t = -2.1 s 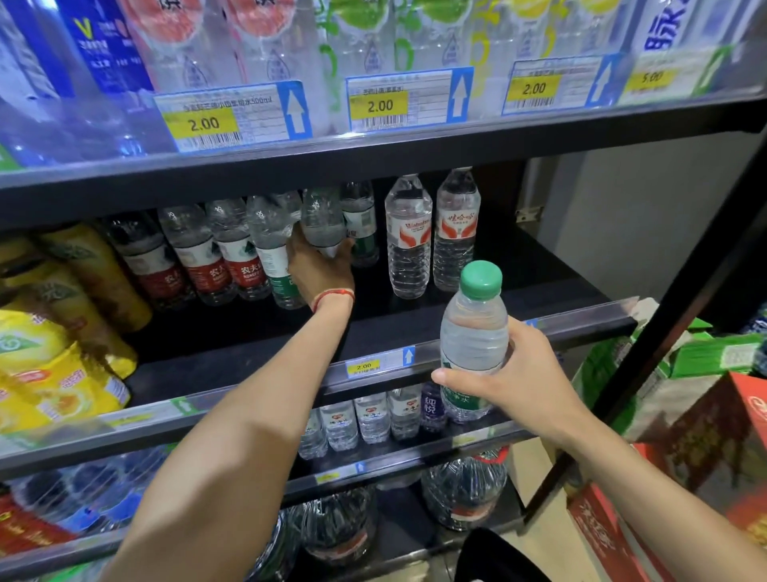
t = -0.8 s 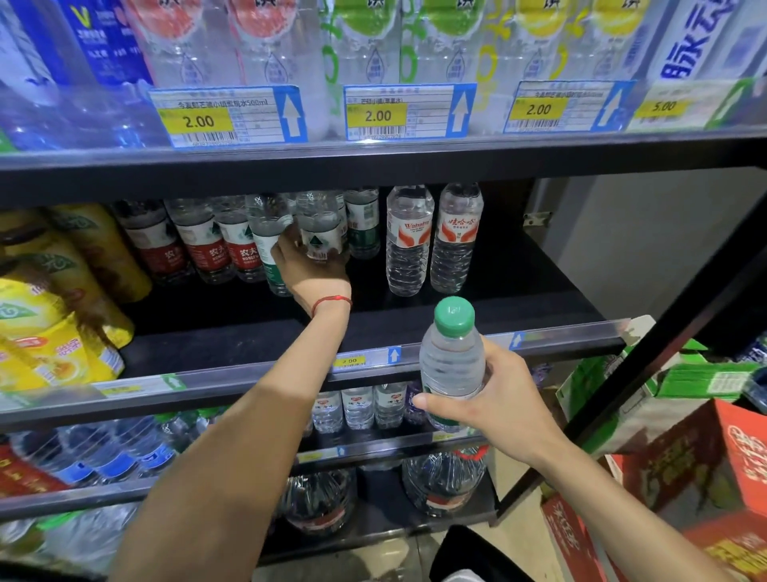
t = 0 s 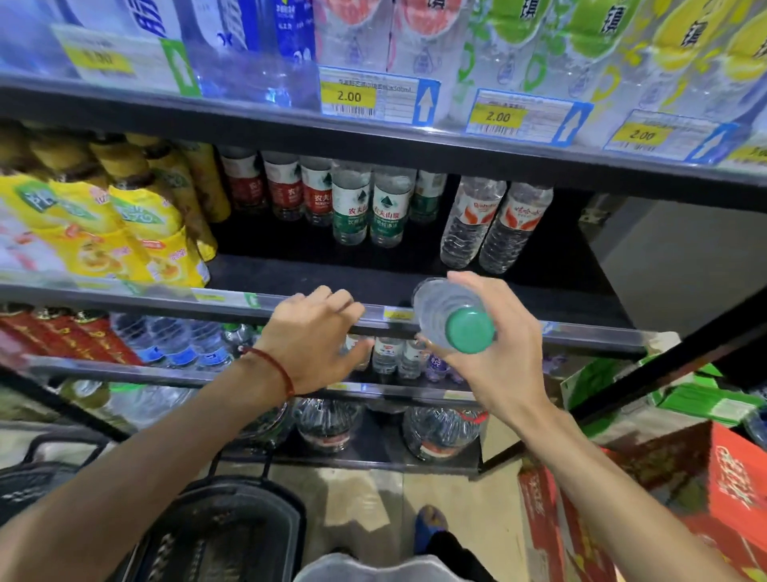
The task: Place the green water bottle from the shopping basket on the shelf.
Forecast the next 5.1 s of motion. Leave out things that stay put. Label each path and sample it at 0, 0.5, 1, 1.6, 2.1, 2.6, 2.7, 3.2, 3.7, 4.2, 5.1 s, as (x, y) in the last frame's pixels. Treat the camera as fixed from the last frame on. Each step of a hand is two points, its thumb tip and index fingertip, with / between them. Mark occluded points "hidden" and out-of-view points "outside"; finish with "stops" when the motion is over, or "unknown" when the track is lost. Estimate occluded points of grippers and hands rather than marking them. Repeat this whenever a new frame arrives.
green-label water bottle: (448, 317) (418, 241) (427, 213) (427, 202) (422, 202) (424, 211) (424, 211) (424, 211) hidden hidden hidden
left hand: (372, 340)/(351, 323) (366, 317)/(359, 290) (362, 313)/(356, 287) (364, 309)/(362, 286) (356, 308)/(352, 282) (360, 323)/(350, 300) (361, 340)/(352, 312) (367, 510)/(347, 504) outside unknown
right hand: (428, 336)/(451, 281) (397, 261)/(422, 251) (407, 235)/(429, 216) (417, 203)/(440, 198) (406, 237)/(423, 224) (426, 335)/(440, 330) (434, 350)/(450, 344) (444, 478)/(438, 449) outside outside outside

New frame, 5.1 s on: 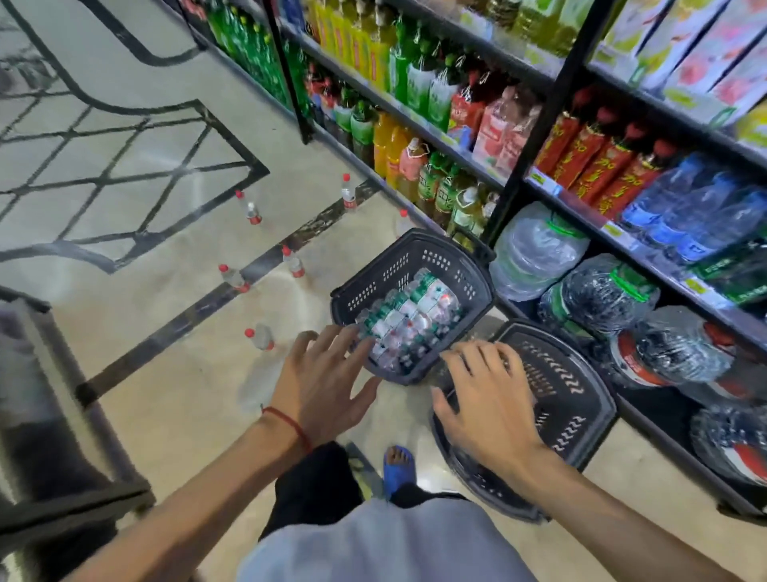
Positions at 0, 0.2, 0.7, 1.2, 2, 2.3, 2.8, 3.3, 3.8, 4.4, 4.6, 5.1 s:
green-label water bottle: hidden hidden (381, 348) (381, 348) (381, 348) (383, 345) (385, 339) (414, 325) (410, 336) (414, 337) (421, 330) (450, 379)
green-label water bottle: hidden hidden (416, 311) (416, 311) (416, 311) (416, 311) (416, 311) (416, 311) (414, 312) (412, 308) (413, 299) (432, 319)
left hand: (372, 379)/(362, 346) (365, 316)/(363, 292) (374, 252)/(387, 242) (392, 272)/(403, 269) (390, 297)/(398, 296) (395, 299)/(402, 299) (399, 295)/(408, 295) (400, 304)/(410, 299) (406, 319)/(412, 310) (401, 314)/(411, 298) (399, 307)/(411, 292) (431, 333)/(438, 326)
right hand: (440, 388)/(452, 365) (417, 340)/(434, 327) (397, 297)/(419, 303) (401, 303)/(414, 312) unknown

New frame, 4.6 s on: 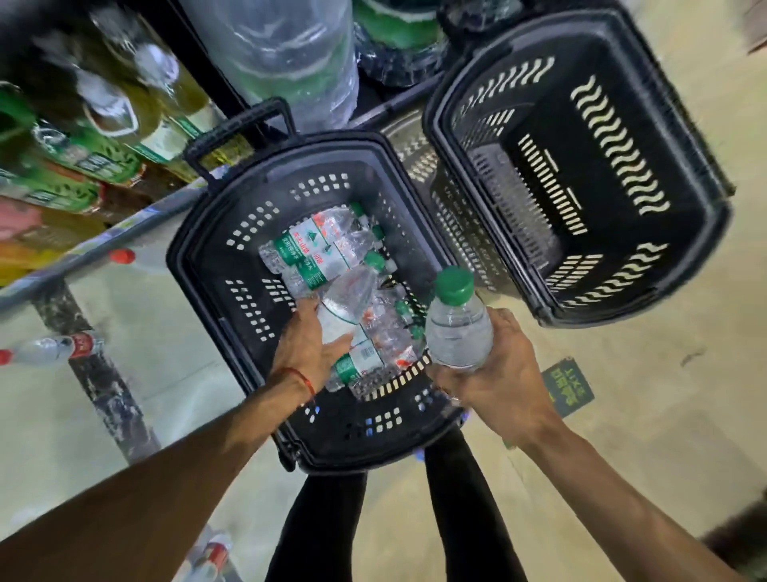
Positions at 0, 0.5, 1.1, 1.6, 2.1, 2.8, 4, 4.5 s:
green-label water bottle: (343, 306) (653, 398) hidden hidden hidden hidden hidden hidden
left hand: (352, 337)/(321, 304) (704, 419)/(619, 353) unknown
right hand: (425, 373)/(451, 324) outside unknown

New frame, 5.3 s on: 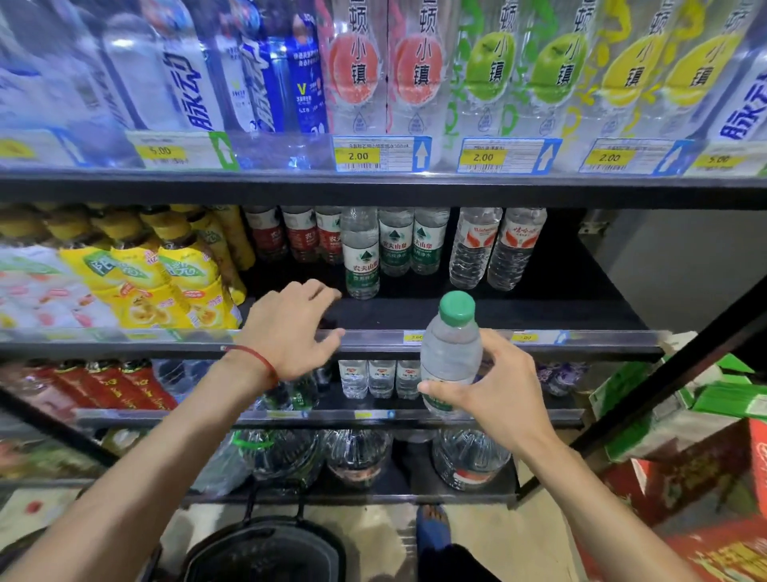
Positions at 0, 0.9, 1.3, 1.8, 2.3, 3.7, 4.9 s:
green-label water bottle: (451, 356) (410, 257) (402, 251) (397, 250) (395, 253) hidden hidden
left hand: (344, 327)/(335, 294) (360, 370)/(336, 349) (365, 349)/(347, 319) (369, 366)/(352, 327) (357, 361)/(339, 332) unknown
right hand: (418, 386)/(441, 341) (387, 274)/(409, 258) (387, 277)/(410, 255) (408, 285)/(425, 245) (412, 338)/(419, 316) outside outside

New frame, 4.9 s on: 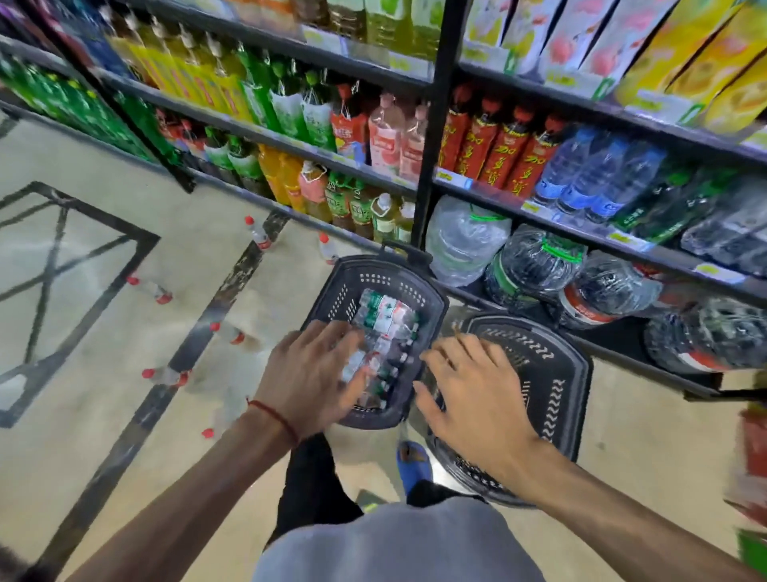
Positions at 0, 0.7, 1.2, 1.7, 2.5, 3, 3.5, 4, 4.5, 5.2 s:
green-label water bottle: hidden (353, 370) (353, 370) (351, 372) (382, 364) (386, 355) (387, 357) (386, 362) (390, 356) (508, 577)
green-label water bottle: hidden (385, 323) (385, 323) (385, 323) (385, 323) (385, 323) (385, 333) (378, 330) (376, 317) (427, 455)
left hand: (361, 369)/(352, 345) (327, 307)/(339, 293) (334, 330)/(342, 322) (332, 333)/(337, 328) (359, 342)/(362, 335) (365, 329)/(375, 319) (372, 338)/(384, 320) (369, 340)/(382, 320) (367, 333)/(378, 312) (428, 473)/(448, 458)
right hand: (425, 385)/(436, 366) (360, 342)/(374, 345) (351, 367)/(353, 376) (355, 362)/(346, 374) (370, 365)/(389, 360) (372, 350)/(393, 353) (373, 350)/(393, 358) (373, 363)/(390, 359) (375, 347)/(393, 354) (490, 550)/(522, 548)

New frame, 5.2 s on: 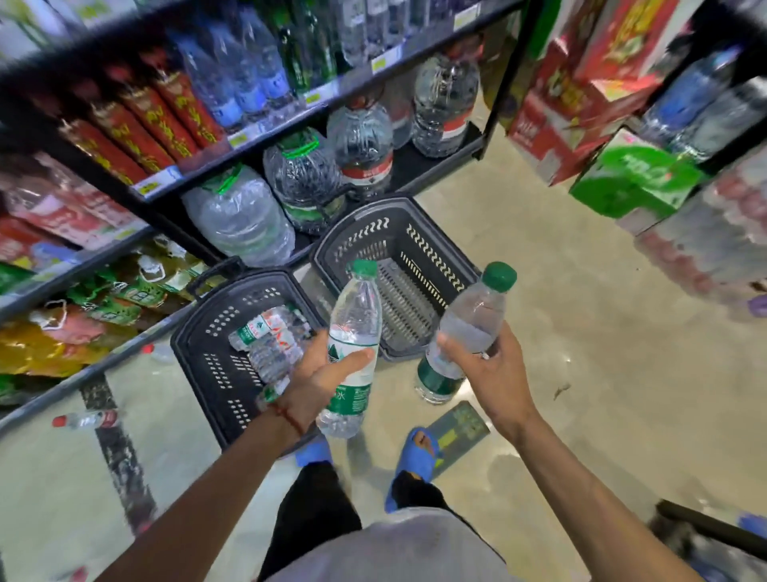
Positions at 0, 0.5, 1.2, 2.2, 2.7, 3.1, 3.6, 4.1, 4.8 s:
green-label water bottle: (464, 336) (637, 238) outside outside outside outside outside outside outside
green-label water bottle: (351, 350) (486, 260) outside outside outside outside outside outside outside
left hand: (366, 359)/(365, 333) (532, 260)/(498, 239) outside outside outside outside outside outside outside
right hand: (440, 339)/(453, 312) (601, 230)/(604, 213) outside outside outside outside outside outside outside

